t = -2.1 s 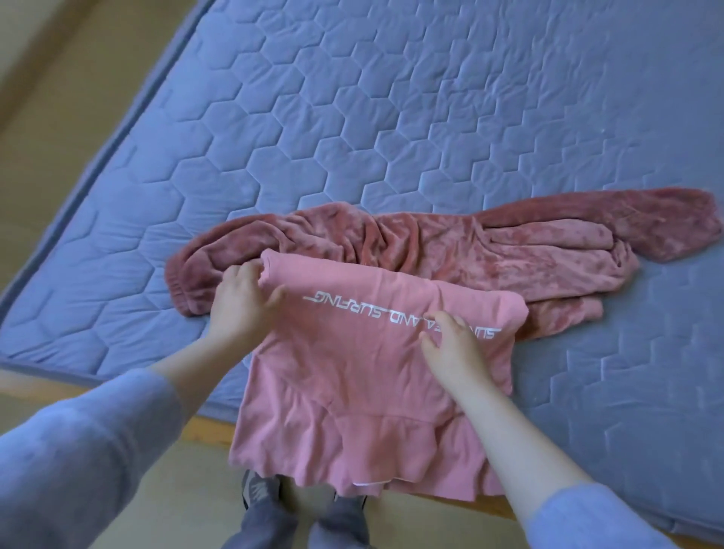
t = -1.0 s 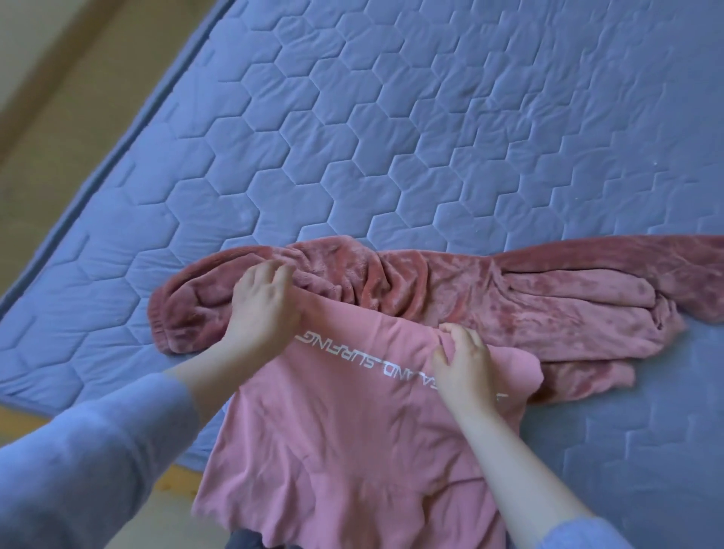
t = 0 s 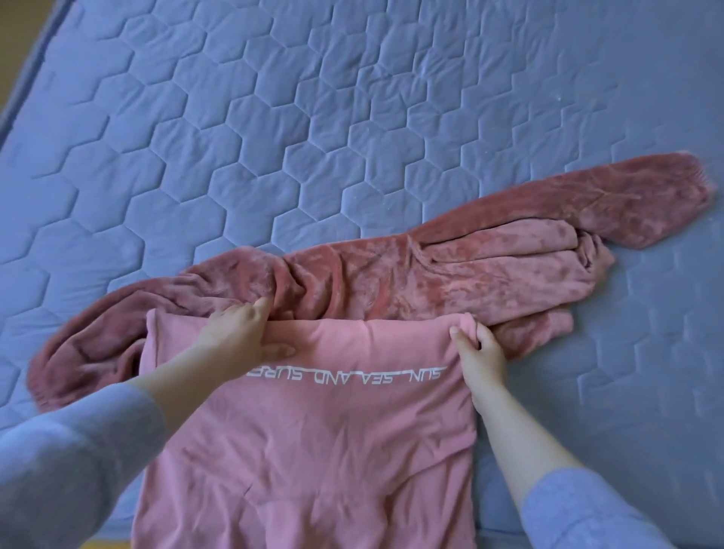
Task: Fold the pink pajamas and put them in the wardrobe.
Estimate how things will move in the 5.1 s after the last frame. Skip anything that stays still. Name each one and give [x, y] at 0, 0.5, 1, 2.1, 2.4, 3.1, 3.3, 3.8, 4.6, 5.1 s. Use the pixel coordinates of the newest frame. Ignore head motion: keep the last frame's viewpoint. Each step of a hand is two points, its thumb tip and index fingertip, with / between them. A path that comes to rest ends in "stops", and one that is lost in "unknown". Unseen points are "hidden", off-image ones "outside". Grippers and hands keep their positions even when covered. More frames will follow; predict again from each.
pink pajama top with white lettering: [311, 436] [322, 343] [315, 348] [377, 359] [376, 357] [333, 377] [277, 381] [238, 355] [229, 350] [249, 356]
left hand: [295, 345]/[266, 317] [292, 243]/[264, 234] [277, 283]/[276, 256] [460, 284]/[494, 269] [455, 284]/[467, 276] [406, 233]/[416, 241] [315, 222]/[335, 228] [200, 257]/[183, 267] [181, 339]/[151, 351] [204, 361]/[183, 379]
right hand: [453, 329]/[462, 318] [476, 244]/[491, 224] [426, 297]/[457, 267] [516, 427]/[508, 429] [486, 402]/[488, 405] [464, 409]/[489, 450] [374, 424]/[392, 456] [193, 437]/[185, 460] [262, 368]/[258, 354] [286, 370]/[313, 361]

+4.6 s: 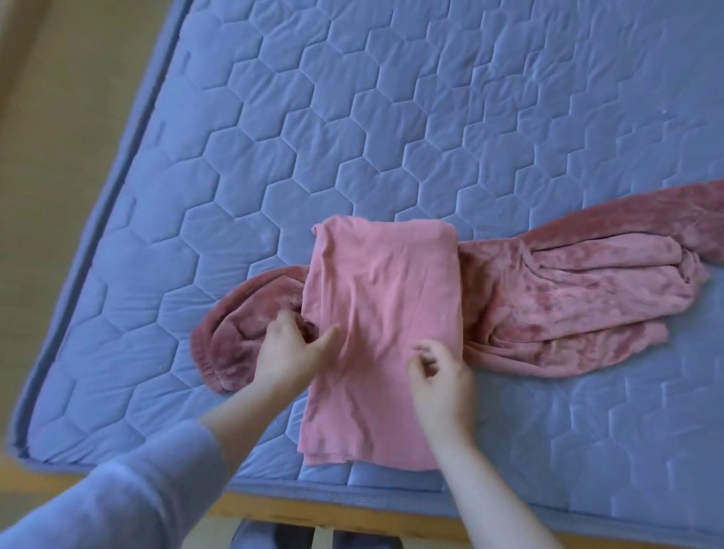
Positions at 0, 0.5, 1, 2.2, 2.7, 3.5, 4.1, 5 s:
pink pajama top with white lettering: [382, 340] [384, 344] [413, 321] [438, 408] [418, 351] [412, 346] [421, 350] [411, 353]
left hand: [338, 326]/[307, 335] [346, 346]/[324, 360] [340, 308]/[313, 323] [366, 354]/[342, 367] [389, 321]/[362, 306] [361, 339]/[341, 351] [359, 392]/[344, 347] [358, 412]/[358, 406]
right hand: [414, 358]/[411, 345] [422, 360]/[436, 353] [482, 333]/[483, 318] [496, 357]/[494, 364] [476, 314]/[491, 317] [457, 343]/[466, 332] [476, 368]/[505, 334] [450, 416]/[444, 412]

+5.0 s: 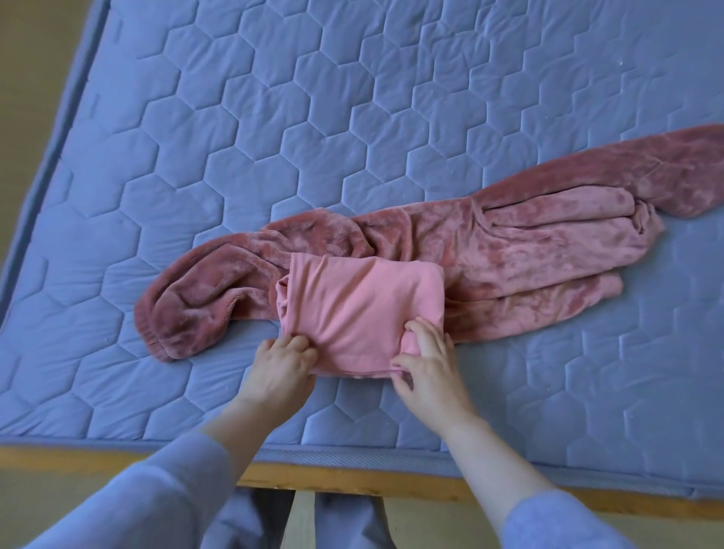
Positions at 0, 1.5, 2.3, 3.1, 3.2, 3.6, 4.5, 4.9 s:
pink pajama top with white lettering: [360, 315] [416, 277] hidden hidden hidden hidden hidden hidden
left hand: [308, 375]/[308, 369] [352, 248]/[327, 265] unknown
right hand: [398, 374]/[393, 371] [492, 287]/[482, 277] unknown

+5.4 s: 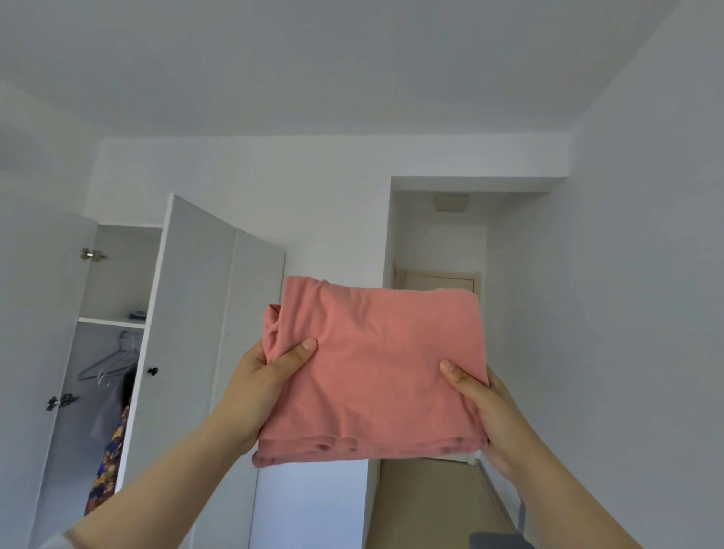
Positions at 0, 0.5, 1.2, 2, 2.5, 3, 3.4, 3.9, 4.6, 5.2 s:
pink pajama top with white lettering: [376, 371] [387, 345] [350, 333] [256, 319] [182, 319] [83, 307] [33, 297] [5, 300] [101, 301] [151, 310]
left hand: [315, 340]/[310, 334] [351, 326]/[346, 324] [330, 321]/[321, 319] [247, 312]/[230, 310] [176, 311]/[153, 308] [73, 297]/[48, 293] [25, 287]/[1, 281] outside [78, 293]/[79, 293] [133, 300]/[135, 296]
right hand: [442, 370]/[439, 350] [427, 344]/[426, 334] [376, 329]/[372, 323] [277, 314]/[268, 309] [207, 316]/[192, 310] [114, 303]/[101, 299] [64, 293]/[50, 293] [40, 296]/[34, 296] [124, 296]/[131, 296] [167, 299]/[173, 300]

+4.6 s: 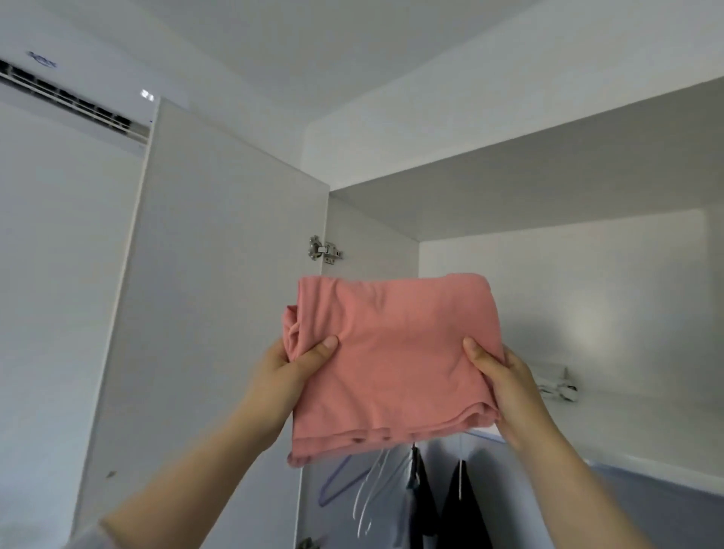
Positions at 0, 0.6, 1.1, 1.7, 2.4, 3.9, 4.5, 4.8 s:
pink pajama top with white lettering: [393, 362] [467, 365] [446, 353] [455, 345] [436, 335] [518, 348] [515, 340] [516, 352]
left hand: [337, 340]/[331, 335] [435, 347]/[424, 332] [487, 349]/[490, 327] [487, 333]/[484, 319] [480, 317]/[484, 311] [511, 335]/[488, 324] [520, 335]/[514, 327] [525, 349]/[520, 345]
right hand: [462, 344]/[457, 338] [536, 341]/[535, 344] [523, 327]/[522, 321] [509, 340]/[516, 355] [514, 320]/[519, 329] [541, 339]/[543, 350] [542, 340]/[551, 329] [546, 353]/[549, 342]

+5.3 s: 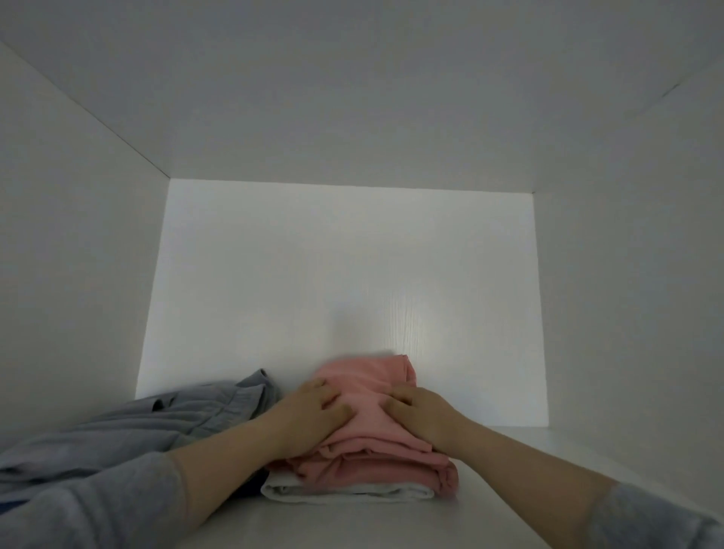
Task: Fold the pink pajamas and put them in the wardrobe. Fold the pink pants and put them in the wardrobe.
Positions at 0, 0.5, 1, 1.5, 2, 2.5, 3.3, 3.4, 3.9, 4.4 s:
pink pajama top with white lettering: [365, 428] [182, 534] [182, 534] hidden hidden hidden hidden hidden hidden hidden
left hand: [354, 403]/[345, 397] [351, 369]/[350, 349] unknown
right hand: [380, 394]/[373, 390] [407, 365]/[406, 353] unknown

